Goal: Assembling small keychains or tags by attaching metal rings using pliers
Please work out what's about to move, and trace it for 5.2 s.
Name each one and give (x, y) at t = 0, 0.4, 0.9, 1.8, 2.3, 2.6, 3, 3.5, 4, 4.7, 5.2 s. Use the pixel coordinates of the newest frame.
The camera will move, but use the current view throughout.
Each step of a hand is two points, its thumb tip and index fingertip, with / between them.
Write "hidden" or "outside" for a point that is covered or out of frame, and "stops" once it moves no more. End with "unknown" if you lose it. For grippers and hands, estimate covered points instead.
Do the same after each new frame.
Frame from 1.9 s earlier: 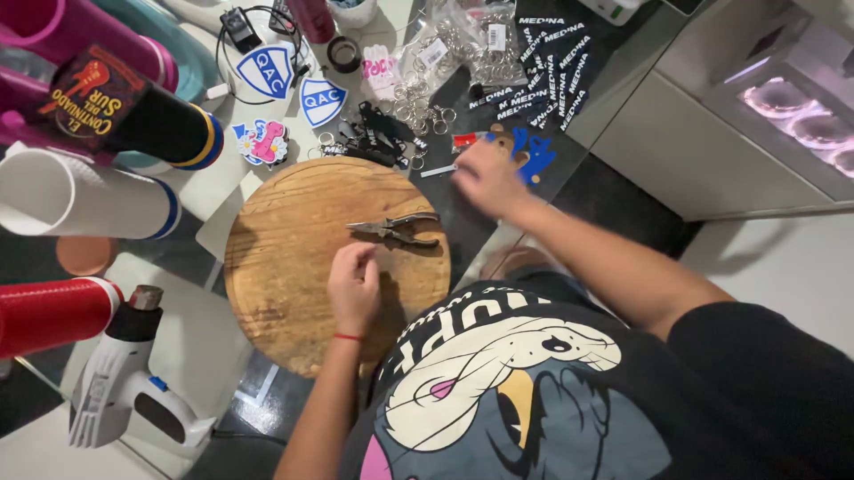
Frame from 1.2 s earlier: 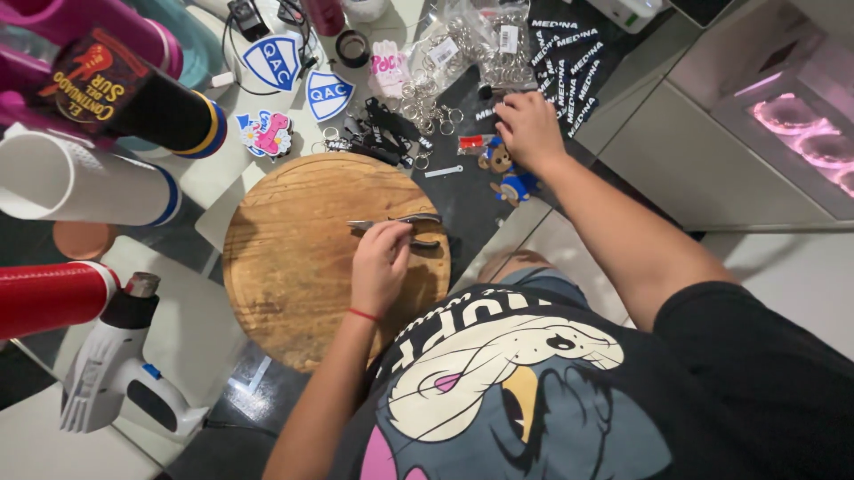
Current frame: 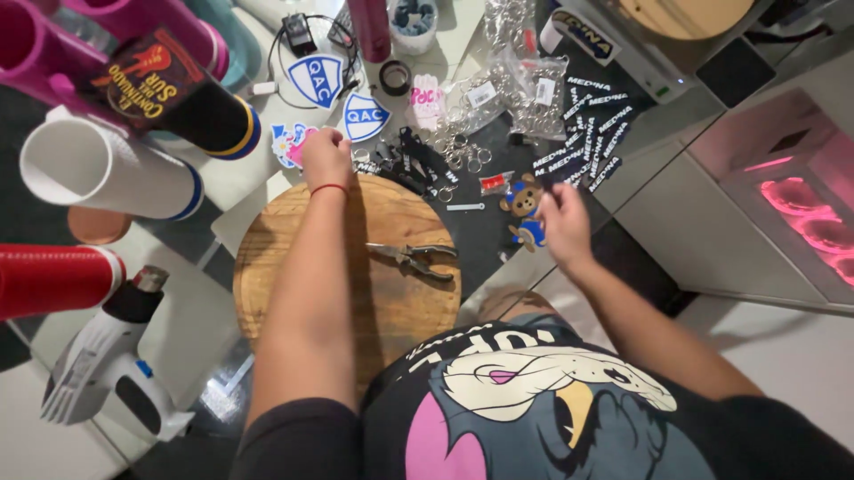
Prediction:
black MEDINA tag: (548, 187) (551, 184) (525, 222) (479, 293) (487, 311) (482, 329) (476, 328) (501, 324) (504, 321) (463, 293) (373, 336)
tiny metal jump ring: hidden hidden hidden (442, 280) (438, 295) (436, 306) (426, 304) (418, 302) (428, 310) (423, 293) hidden
left hand: (349, 142)/(342, 139) (345, 146)/(338, 139) (381, 163)/(374, 150) (444, 281)/(437, 279) (424, 306)/(427, 305) (424, 304)/(428, 309) (417, 303)/(420, 305) (408, 301)/(408, 303) (415, 307)/(418, 316) (412, 298)/(415, 298) (366, 314)/(366, 314)
right hand: (546, 198)/(542, 195) (545, 191)/(537, 188) (501, 227)/(503, 222) (443, 282)/(445, 280) (439, 283)/(444, 280) (439, 289)/(438, 296) (446, 315)/(433, 271) (480, 311)/(501, 300) (497, 297)/(498, 284) (473, 260)/(480, 254) (463, 232)/(466, 227)

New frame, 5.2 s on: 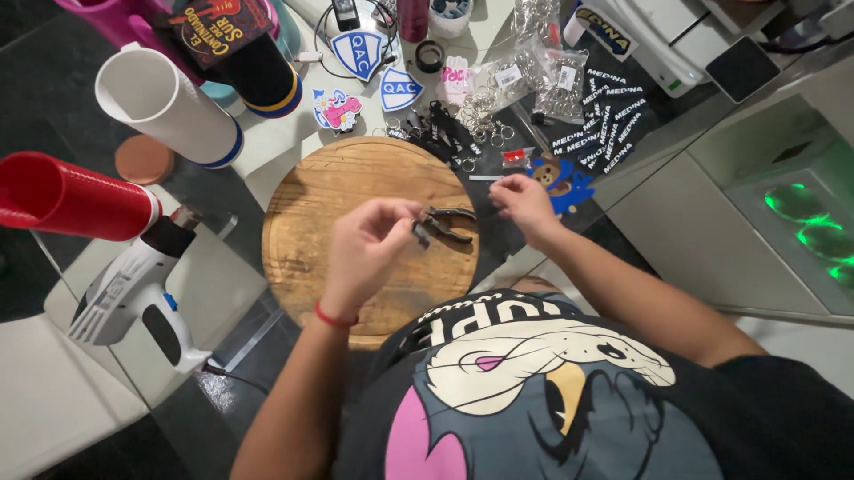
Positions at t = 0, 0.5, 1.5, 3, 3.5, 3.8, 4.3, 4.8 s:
black MEDINA tag: (420, 233) (412, 260) (447, 234) (439, 228) (450, 221) (466, 207) (500, 176) (504, 181)
metal key ring with chain: hidden hidden (489, 123) hidden (503, 154) (512, 147) (544, 159) (540, 163)
left hand: (412, 221)/(412, 221) (409, 262)/(409, 262) (438, 234)/(439, 234) (435, 232)/(434, 234) (444, 218)/(444, 218) (456, 203)/(456, 203) (492, 178)/(494, 176) (498, 181)/(498, 178)
right hand: (491, 188)/(493, 186) (466, 173)/(472, 171) (496, 113)/(500, 110) (505, 144)/(509, 139) (500, 148)/(508, 138) (507, 145)/(508, 134) (534, 151)/(527, 146) (535, 156)/(525, 151)

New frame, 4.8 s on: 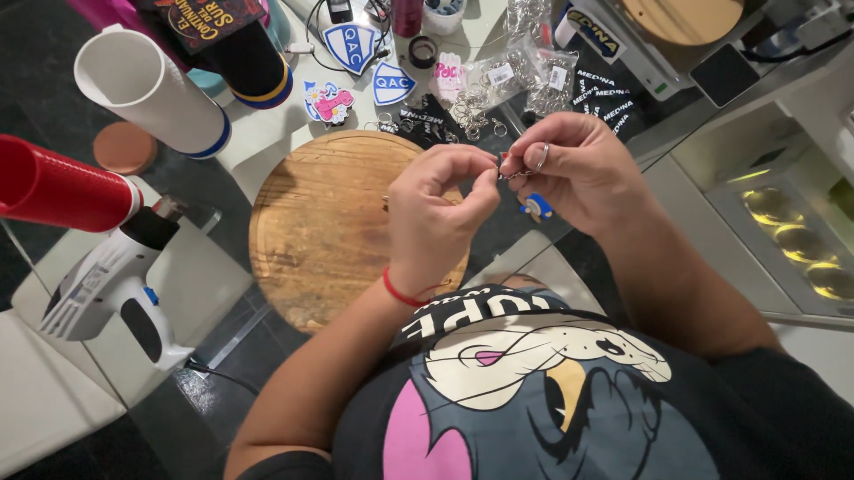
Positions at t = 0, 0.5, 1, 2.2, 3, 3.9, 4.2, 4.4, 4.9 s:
needle-nose pliers: hidden hidden hidden hidden (429, 208) (512, 221) (507, 223) stops
black MEDINA tag: (498, 175) hidden hidden (498, 171) (408, 218) (430, 251) (430, 255) (432, 255) (440, 245)
metal key ring with chain: (532, 159) (529, 158) (531, 163) (524, 166) (412, 222) hidden hidden hidden hidden
tiny metal jump ring: (499, 169) (502, 173) (503, 173) (498, 165) hidden (434, 239) (432, 242) (433, 235) (431, 225)
left hand: (492, 174)/(493, 171) (492, 178)/(494, 177) (492, 178)/(495, 178) (486, 176)/(489, 176) (393, 209)/(392, 217) (426, 240)/(424, 245) (425, 240)/(426, 245) (426, 236)/(427, 241) (418, 225)/(425, 232)
right hand: (527, 152)/(518, 147) (525, 151)/(516, 146) (526, 157)/(520, 149) (520, 162)/(520, 150) (434, 223)/(440, 212) (519, 228)/(559, 211) (520, 224)/(558, 214) (522, 223)/(557, 217) (515, 245)/(543, 239)

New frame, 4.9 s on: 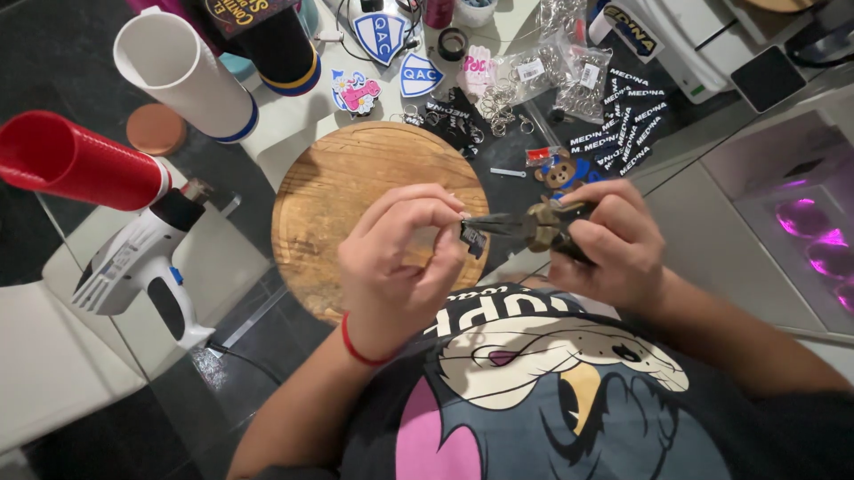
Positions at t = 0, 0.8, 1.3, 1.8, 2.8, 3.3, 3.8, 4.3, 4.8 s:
needle-nose pliers: (538, 227) (529, 219) (518, 204) (490, 225) (486, 236) stops
black MEDINA tag: (472, 240) (464, 230) (490, 217) (446, 149) (460, 112) stops
tiny metal jump ring: (463, 220) (457, 197) (460, 175) hidden hidden hidden hidden hidden hidden
small clear bag with red strip: (538, 156) (538, 156) (538, 156) (538, 156) (536, 157) (530, 145) (534, 136) (529, 135) (521, 143)
left hand: (449, 219)/(457, 227) (449, 202)/(449, 204) (475, 192)/(451, 165) (420, 142)/(412, 136) (425, 209)/(424, 219) (429, 215)/(427, 221) (430, 217)/(428, 222) (431, 214)/(428, 220) (481, 186)/(482, 183)
right hand: (543, 244)/(572, 240) (550, 232)/(554, 236) (529, 229)/(537, 229) (492, 245)/(505, 242) (531, 165)/(539, 151) (521, 155)/(525, 145) (523, 142)/(533, 128) (533, 128)/(530, 126) (527, 135)/(522, 134)

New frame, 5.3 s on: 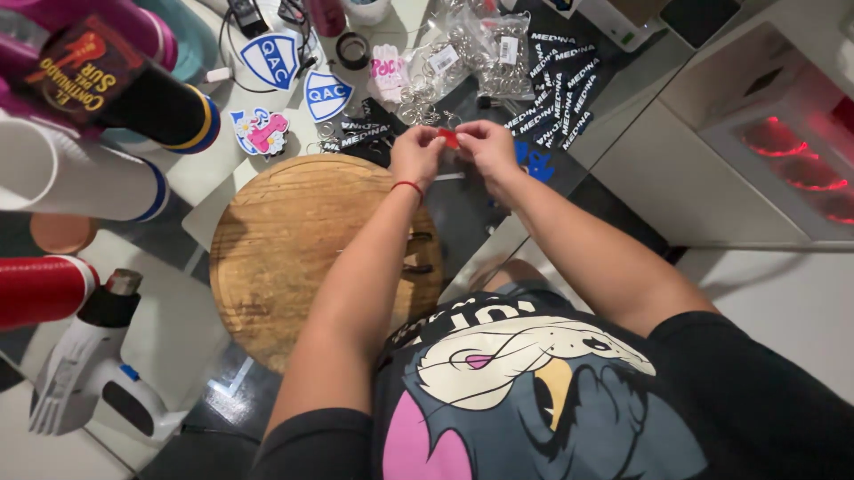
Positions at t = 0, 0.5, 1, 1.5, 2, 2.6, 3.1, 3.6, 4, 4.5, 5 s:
left hand: (446, 141)/(441, 134) (449, 147)/(449, 138) (444, 157)/(450, 149) (446, 152)/(458, 144) (447, 152)/(451, 137) (450, 145)/(452, 146) (444, 152)/(453, 142) (452, 158)/(450, 154) (457, 153)/(451, 153) (455, 153)/(450, 150) (449, 153)/(445, 151)
right hand: (455, 134)/(456, 125) (460, 151)/(451, 143) (459, 153)/(452, 148) (462, 150)/(457, 151) (460, 150)/(456, 146) (468, 150)/(463, 151) (467, 155)/(455, 156) (460, 153)/(460, 148) (459, 153)/(463, 152) (455, 151)/(457, 149) (455, 147)/(457, 146)

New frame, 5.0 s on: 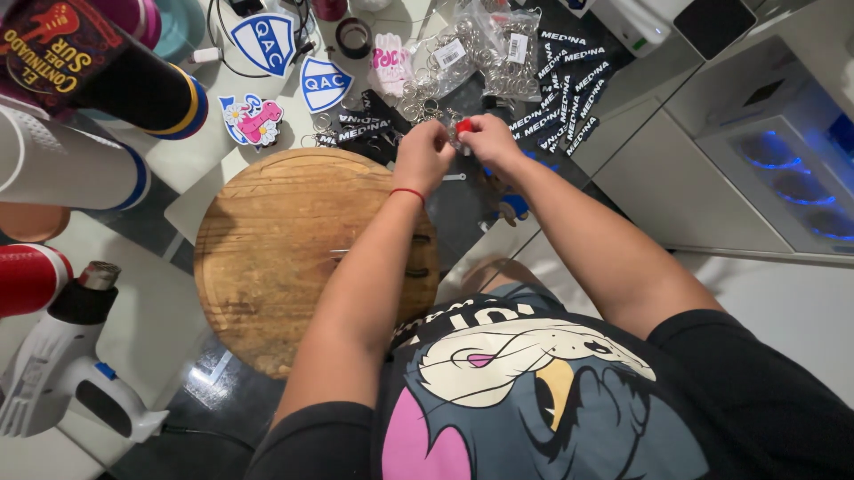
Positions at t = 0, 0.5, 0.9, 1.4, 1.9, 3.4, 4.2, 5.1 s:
small clear bag with red strip: (463, 132) (465, 130) (465, 129) (463, 127) (463, 125) (459, 119) stops
left hand: (449, 144)/(445, 141) (453, 141)/(453, 139) (456, 144)/(454, 141) (447, 148)/(446, 147) (462, 147)/(450, 142) (440, 146)/(445, 142) (433, 145)/(443, 144) (423, 146)/(434, 140)
right hand: (456, 138)/(457, 137) (455, 136)/(458, 136) (455, 134)/(458, 137) (460, 128)/(458, 133) (458, 125)/(455, 130) (464, 123)/(464, 116) (477, 136)/(455, 124) (474, 161)/(460, 140)

